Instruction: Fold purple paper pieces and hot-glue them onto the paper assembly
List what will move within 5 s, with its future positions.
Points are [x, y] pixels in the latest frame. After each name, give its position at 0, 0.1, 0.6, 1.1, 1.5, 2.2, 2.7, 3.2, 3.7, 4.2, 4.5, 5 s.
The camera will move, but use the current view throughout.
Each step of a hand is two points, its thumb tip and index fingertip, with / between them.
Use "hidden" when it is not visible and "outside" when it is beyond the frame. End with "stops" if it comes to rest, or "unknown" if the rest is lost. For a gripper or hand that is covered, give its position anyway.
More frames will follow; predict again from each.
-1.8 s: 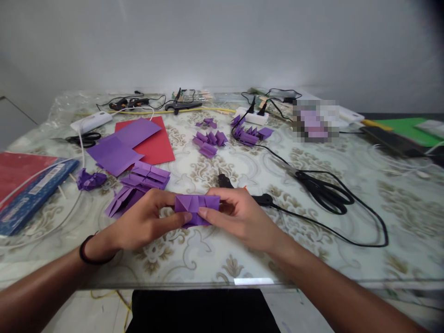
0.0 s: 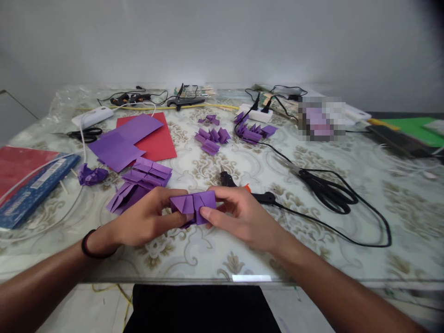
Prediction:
folded purple paper piece: [194, 206] [194, 204] [195, 209] [186, 207] [188, 209] [190, 203] [190, 207] [189, 207] [193, 204] [199, 211] [199, 193] [201, 199]
left hand: [194, 215]/[197, 220] [195, 214]/[198, 219] [194, 215]/[187, 226] [192, 209]/[186, 220] [195, 209]/[189, 220] [191, 205]/[182, 218] [188, 209]/[181, 220] [197, 210]/[183, 220] [195, 203]/[198, 190] [190, 205]/[200, 199] [193, 201]/[199, 182] [196, 198]/[194, 184]
right hand: [193, 217]/[202, 217] [193, 216]/[203, 216] [190, 218]/[200, 216] [198, 204]/[201, 192] [199, 204]/[197, 211] [248, 172]/[247, 195] [218, 183]/[214, 178] [197, 203]/[201, 214] [204, 200]/[213, 215] [209, 198]/[214, 212] [216, 186]/[206, 173] [213, 195]/[203, 170]

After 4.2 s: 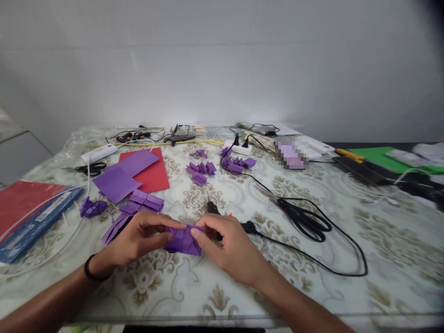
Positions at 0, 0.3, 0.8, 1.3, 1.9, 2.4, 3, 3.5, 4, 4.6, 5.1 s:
folded purple paper piece: [185, 240] [185, 223] [187, 229] [189, 234] [192, 229] [191, 220] [187, 231] stops
black hot glue gun: [223, 216] [223, 216] [223, 216] [223, 216] [224, 220] [225, 222] [253, 206] [223, 220] stops
left hand: [177, 234]/[186, 229] [179, 230]/[186, 213] [182, 228]/[182, 214] [184, 236]/[184, 243] [187, 223]/[183, 236] [185, 225]/[189, 210] [181, 212]/[186, 212] [178, 214]/[184, 213] stops
right hand: [193, 228]/[197, 240] [198, 217]/[192, 205] [196, 225]/[189, 202] [185, 232]/[188, 238] [188, 218]/[189, 223] [237, 233]/[231, 222] [227, 219]/[235, 221] [206, 229]/[227, 234] stops

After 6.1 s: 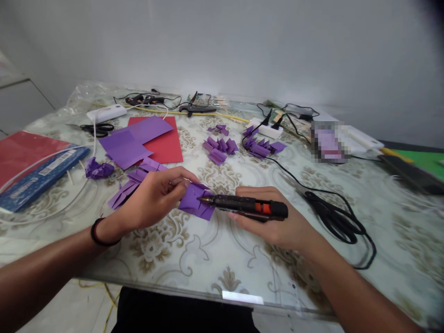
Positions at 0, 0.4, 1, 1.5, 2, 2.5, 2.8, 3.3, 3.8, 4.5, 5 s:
folded purple paper piece: [198, 202] [196, 199] [197, 199] [198, 199] [198, 200] [197, 199] [198, 205] [208, 223] [205, 228] [207, 219] [201, 215]
black hot glue gun: [248, 206] [247, 204] [247, 203] [247, 203] [247, 203] [266, 174] [235, 191] [240, 190] stops
left hand: [187, 185]/[197, 187] [186, 184]/[197, 185] [187, 185]/[197, 185] [188, 185]/[197, 185] [188, 187]/[198, 186] [184, 182]/[196, 184] [187, 186]/[197, 190] [207, 214]/[215, 200] [213, 214]/[197, 228] [217, 224]/[212, 217] [211, 219]/[206, 226]
right hand: [227, 212]/[253, 221] [228, 209]/[252, 220] [229, 206]/[251, 218] [229, 207]/[249, 220] [228, 206]/[248, 218] [241, 184]/[251, 190] [241, 199]/[234, 187] [214, 211]/[218, 219] [211, 220]/[220, 230] [210, 213]/[226, 225] [204, 224]/[223, 232]

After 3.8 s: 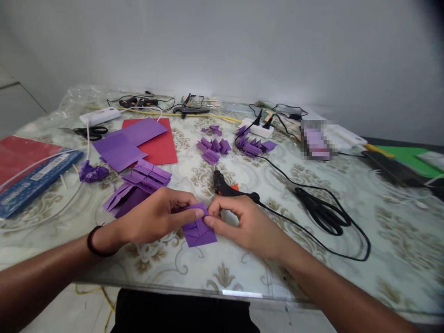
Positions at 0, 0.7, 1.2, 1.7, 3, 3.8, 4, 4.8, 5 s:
folded purple paper piece: [198, 227] [200, 217] [194, 214] [200, 205] [193, 194] [183, 192] [184, 194] [187, 197] [187, 197]
black hot glue gun: [230, 190] [230, 190] [230, 190] [230, 190] [229, 190] [273, 182] [254, 198] [243, 198] [242, 199]
left hand: [206, 212]/[191, 227] [210, 221]/[205, 215] [204, 217]/[200, 225] [207, 215]/[205, 220] [200, 202]/[202, 183] [184, 178]/[195, 176] [185, 181]/[195, 177] [185, 184]/[197, 180] [184, 183]/[197, 180]
right hand: [204, 218]/[213, 228] [202, 211]/[219, 223] [196, 222]/[216, 229] [202, 211]/[206, 224] [229, 190]/[229, 184] [245, 191]/[248, 191] [229, 208]/[248, 215] [221, 207]/[240, 214] [220, 208]/[239, 213]

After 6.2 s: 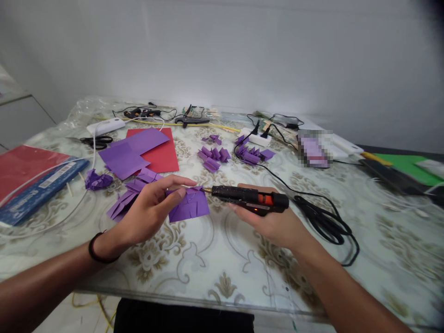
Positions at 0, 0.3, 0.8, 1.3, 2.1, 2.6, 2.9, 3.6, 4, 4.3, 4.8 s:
folded purple paper piece: [188, 203] [189, 204] [192, 204] [193, 204] [192, 203] [193, 207] [196, 212] [194, 228] [192, 229] [193, 229] [194, 225]
black hot glue gun: [248, 197] [249, 196] [249, 195] [245, 199] [251, 184] [234, 191] [239, 192] stops
left hand: [186, 188]/[196, 186] [186, 189]/[195, 186] [188, 190]/[196, 185] [190, 192]/[197, 185] [189, 192]/[195, 185] [188, 195]/[199, 195] [190, 203]/[202, 208] [207, 226]/[195, 238] [206, 225]/[183, 236] [206, 226]/[187, 238] [207, 216]/[186, 234]
right hand: [225, 205]/[230, 210] [225, 203]/[231, 208] [224, 202]/[229, 205] [221, 202]/[238, 212] [233, 188]/[246, 198] [237, 191]/[231, 182] [222, 196]/[214, 203] [206, 218]/[210, 228] [218, 202]/[216, 216] [212, 208]/[212, 217] [211, 209]/[213, 223]

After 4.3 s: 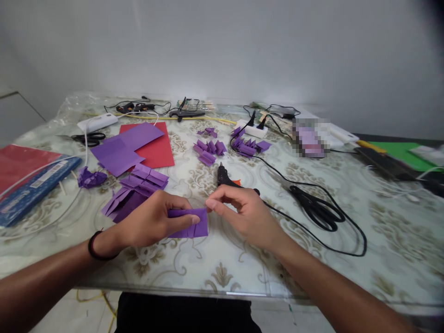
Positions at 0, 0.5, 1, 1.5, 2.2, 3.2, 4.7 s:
folded purple paper piece: [187, 223] [189, 218] [188, 217] [195, 218] [201, 220] [201, 202] [197, 219]
left hand: [201, 219]/[182, 231] [201, 209]/[181, 228] [196, 203]/[174, 221] [200, 214]/[189, 225] [200, 210]/[186, 228] [198, 202]/[196, 219] [198, 215]/[181, 229]
right hand: [206, 201]/[207, 210] [205, 202]/[208, 216] [206, 201]/[204, 209] [204, 209]/[209, 218] [201, 212]/[211, 225] [207, 203]/[203, 202] [204, 210]/[205, 217]

